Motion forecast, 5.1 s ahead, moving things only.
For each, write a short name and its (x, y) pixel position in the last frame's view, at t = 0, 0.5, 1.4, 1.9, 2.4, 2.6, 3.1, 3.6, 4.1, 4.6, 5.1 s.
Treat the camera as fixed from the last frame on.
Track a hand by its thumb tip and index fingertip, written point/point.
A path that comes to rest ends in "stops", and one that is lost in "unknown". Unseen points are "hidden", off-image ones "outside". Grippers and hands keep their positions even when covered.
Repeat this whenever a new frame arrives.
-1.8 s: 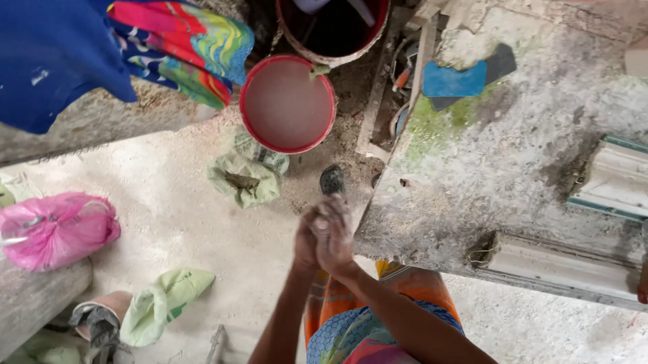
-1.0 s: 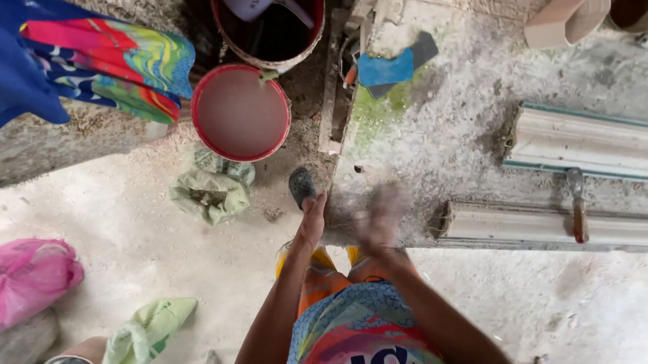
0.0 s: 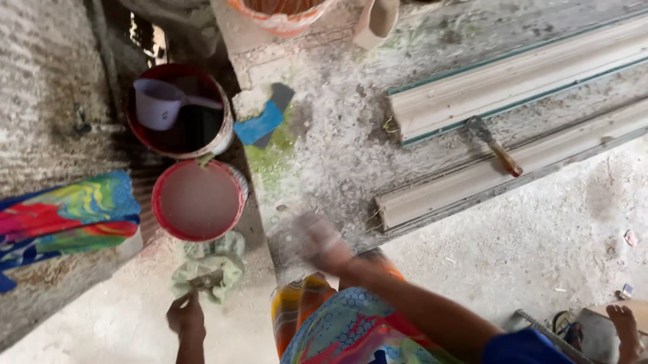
putty knife with red-orange handle: (495, 147) (492, 147) (466, 151) (405, 170) (371, 209) (360, 221) (431, 143) (397, 90) (420, 84) (408, 115) (402, 121)
left hand: (195, 288)/(192, 297) (250, 209)/(246, 206) (282, 198)/(265, 188) (276, 199)/(268, 189) (277, 221)/(287, 228) (276, 224)/(279, 220) (268, 170)/(268, 167) (256, 153)/(254, 150) (260, 156)/(261, 148) (261, 163)/(259, 155) (262, 162)/(259, 155)
right hand: (299, 253)/(295, 226) (491, 148)/(491, 129) (445, 164)/(423, 172) (404, 171)/(383, 178) (366, 213)/(346, 220) (353, 226)/(336, 227) (417, 147)/(401, 147) (390, 100)/(374, 104) (412, 93)/(395, 99) (400, 121)/(381, 124) (393, 124)/(376, 131)

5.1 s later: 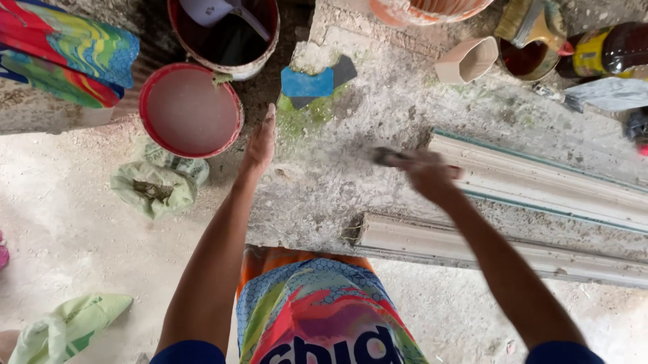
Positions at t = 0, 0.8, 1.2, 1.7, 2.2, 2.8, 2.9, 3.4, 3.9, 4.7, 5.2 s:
putty knife with red-orange handle: (416, 165) (335, 176) (396, 140) (383, 127) (396, 126) (368, 163) (317, 178) (330, 190) (336, 204) (370, 222) (311, 244)
left hand: (268, 113)/(270, 104) (270, 114)/(273, 105) (272, 120)/(277, 109) (264, 132)/(272, 132) (263, 153)/(268, 170) (256, 170)/(262, 163) (257, 171)/(267, 164) (258, 178)/(269, 171) (258, 183)/(267, 180) (261, 192)/(276, 195) (220, 208)/(238, 212)
right hand: (406, 161)/(387, 157) (329, 175)/(309, 171) (385, 142)/(365, 135) (379, 132)/(351, 130) (382, 136)/(358, 132) (359, 168)/(341, 166) (316, 184)/(300, 181) (326, 195)/(304, 192) (327, 205)/(308, 196) (353, 223)/(335, 215) (307, 247)/(285, 236)

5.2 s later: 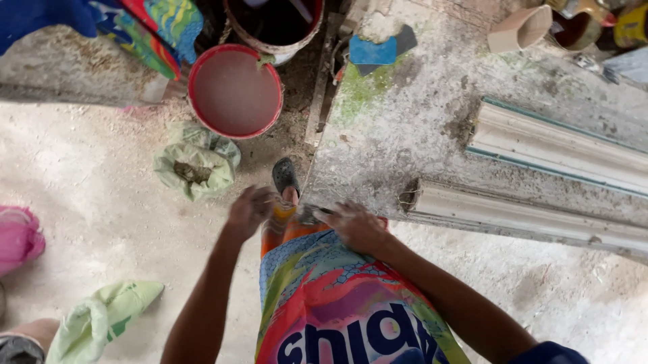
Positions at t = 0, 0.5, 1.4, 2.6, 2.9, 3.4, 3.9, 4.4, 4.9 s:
putty knife with red-orange handle: (342, 218) (423, 263) (434, 226) (416, 234) (413, 217) (410, 208) (407, 225) (421, 227) (390, 222)
left hand: (250, 186)/(267, 190) (204, 186)/(203, 194) (312, 112)/(309, 104) (392, 174)/(384, 159) (387, 156)/(394, 141) (397, 163)/(405, 145) (403, 161)/(405, 145) (419, 189)/(404, 178) (287, 131)/(277, 144)
right hand: (337, 222)/(317, 210) (401, 254)/(410, 233) (450, 213)/(449, 213) (440, 219)/(430, 211) (439, 208)/(427, 204) (436, 202)/(430, 193) (427, 212)/(413, 210) (439, 203)/(418, 207) (395, 195)/(378, 202)

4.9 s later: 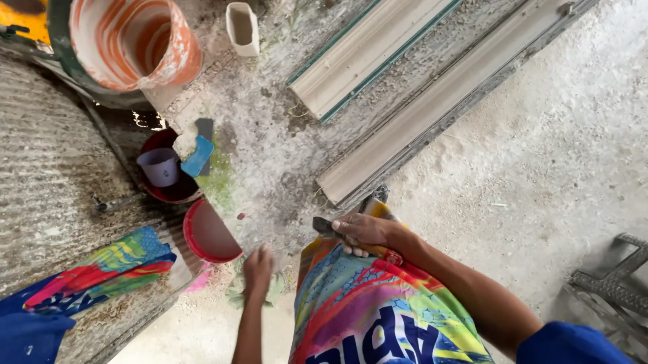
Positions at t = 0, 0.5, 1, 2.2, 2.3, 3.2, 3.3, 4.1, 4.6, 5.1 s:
putty knife with red-orange handle: (356, 241) (394, 226) (370, 197) (373, 191) (379, 182) (456, 125) (473, 112) (462, 125) (455, 135) (452, 138)
left hand: (266, 249)/(272, 259) (261, 232)/(251, 224) (372, 162)/(369, 144) (384, 148)/(373, 136) (383, 146)/(372, 135) (385, 149)/(375, 135) (382, 150)/(373, 136) (407, 128)/(401, 108) (430, 127)/(430, 102) (430, 129)/(432, 104)
right hand: (336, 225)/(334, 238) (394, 199)/(386, 209) (382, 176)/(388, 170) (389, 167)/(396, 162) (395, 162)/(391, 165) (472, 117)/(461, 114) (487, 104)/(477, 102) (480, 103)/(466, 108) (470, 115)/(456, 120) (475, 122)/(452, 130)

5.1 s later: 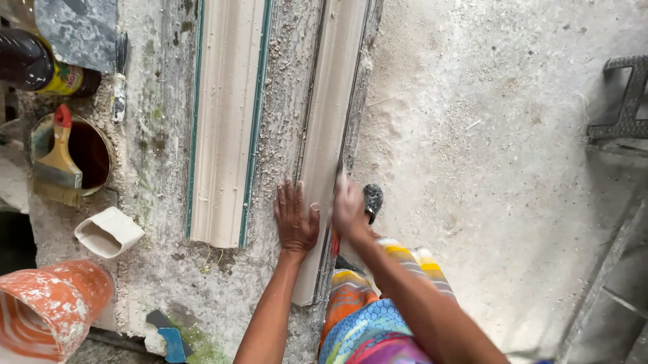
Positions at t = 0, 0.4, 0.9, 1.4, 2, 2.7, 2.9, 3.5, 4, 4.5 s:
putty knife with red-orange handle: (337, 206) (370, 84) (341, 230) (348, 211) (343, 346) (326, 304) (315, 293) (317, 257) (340, 149) (365, 124)
left hand: (315, 207)/(297, 182) (312, 207)/(295, 183) (310, 209)/(293, 184) (301, 215)/(290, 192) (289, 244)/(279, 226) (299, 319)/(290, 318) (291, 321)/(280, 319) (275, 306)/(267, 295) (305, 216)/(281, 200) (357, 164)/(322, 112)
right hand: (344, 175)/(334, 193) (380, 63)/(365, 66) (349, 201)/(337, 218) (338, 188)/(333, 193) (325, 336)/(328, 338) (316, 287)/(312, 273) (308, 277)/(312, 256) (313, 239)/(318, 223) (338, 120)/(346, 109) (364, 91)/(369, 82)

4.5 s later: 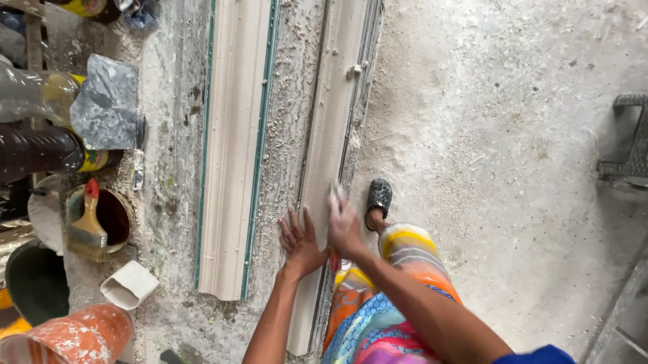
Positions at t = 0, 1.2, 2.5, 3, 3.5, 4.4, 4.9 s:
putty knife with red-orange handle: (336, 225) (372, 123) (333, 254) (363, 183) (369, 151) (349, 337) (325, 297)
left hand: (336, 252)/(301, 205) (325, 238)/(308, 203) (330, 322)/(300, 291) (328, 294)/(303, 273) (334, 146)/(348, 133) outside outside/(256, 360)
right hand: (334, 196)/(339, 183) (364, 91)/(361, 105) (334, 231)/(339, 214) (370, 143)/(359, 165) (372, 124)/(363, 136) (334, 316)/(332, 323) (316, 274)/(311, 277)

